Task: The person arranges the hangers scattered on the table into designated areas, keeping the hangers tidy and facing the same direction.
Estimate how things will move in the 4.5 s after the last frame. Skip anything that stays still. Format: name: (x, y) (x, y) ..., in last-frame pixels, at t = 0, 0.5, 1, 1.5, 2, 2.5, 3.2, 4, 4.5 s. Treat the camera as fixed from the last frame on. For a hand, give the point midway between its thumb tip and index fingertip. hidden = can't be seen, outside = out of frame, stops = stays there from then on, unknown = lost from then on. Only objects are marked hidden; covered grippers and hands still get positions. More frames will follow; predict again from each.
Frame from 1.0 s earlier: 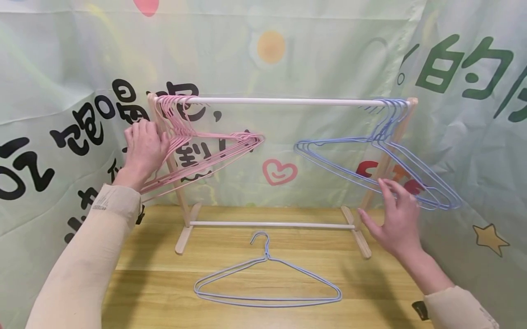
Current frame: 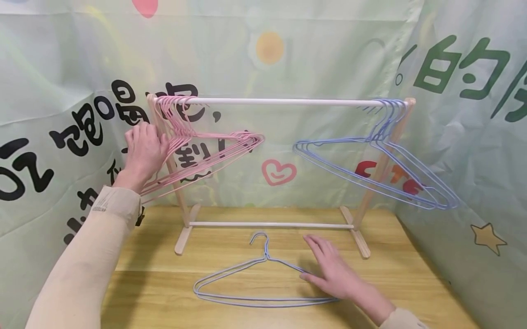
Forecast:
blue wire hanger: (267, 280) (267, 280) (266, 279) (264, 280) (261, 282) (262, 281) (263, 276) (277, 244) (301, 215)
right hand: (307, 256) (295, 283) (294, 286) (293, 289) (292, 290) (293, 288) (294, 280) (309, 260) (331, 238)

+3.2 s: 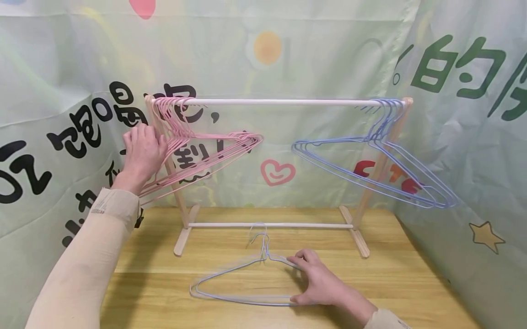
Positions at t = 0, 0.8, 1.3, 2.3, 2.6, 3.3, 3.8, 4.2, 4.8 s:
blue wire hanger: (263, 276) (276, 244) (301, 215) (356, 157) (359, 149) (362, 156) (363, 160) stops
right hand: (294, 280) (308, 259) (330, 238) (379, 180) (384, 167) (386, 169) (385, 174) (384, 174) (379, 178)

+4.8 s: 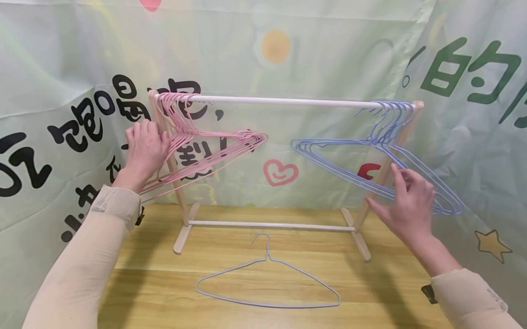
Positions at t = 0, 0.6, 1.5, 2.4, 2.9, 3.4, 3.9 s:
blue wire hanger: (268, 281) (268, 281) (268, 281) (268, 281) (269, 283) (270, 281) (274, 263)
right hand: (386, 182) (350, 216) (304, 276) (301, 289) (299, 287) (300, 288) (306, 279)

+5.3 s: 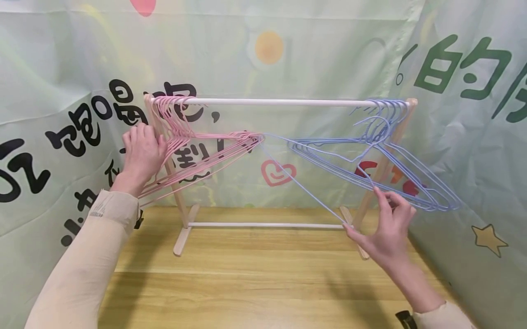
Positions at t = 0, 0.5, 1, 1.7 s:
blue wire hanger: (342, 179) (349, 161) (356, 153) (353, 165)
right hand: (367, 207) (377, 183) (380, 175) (376, 180)

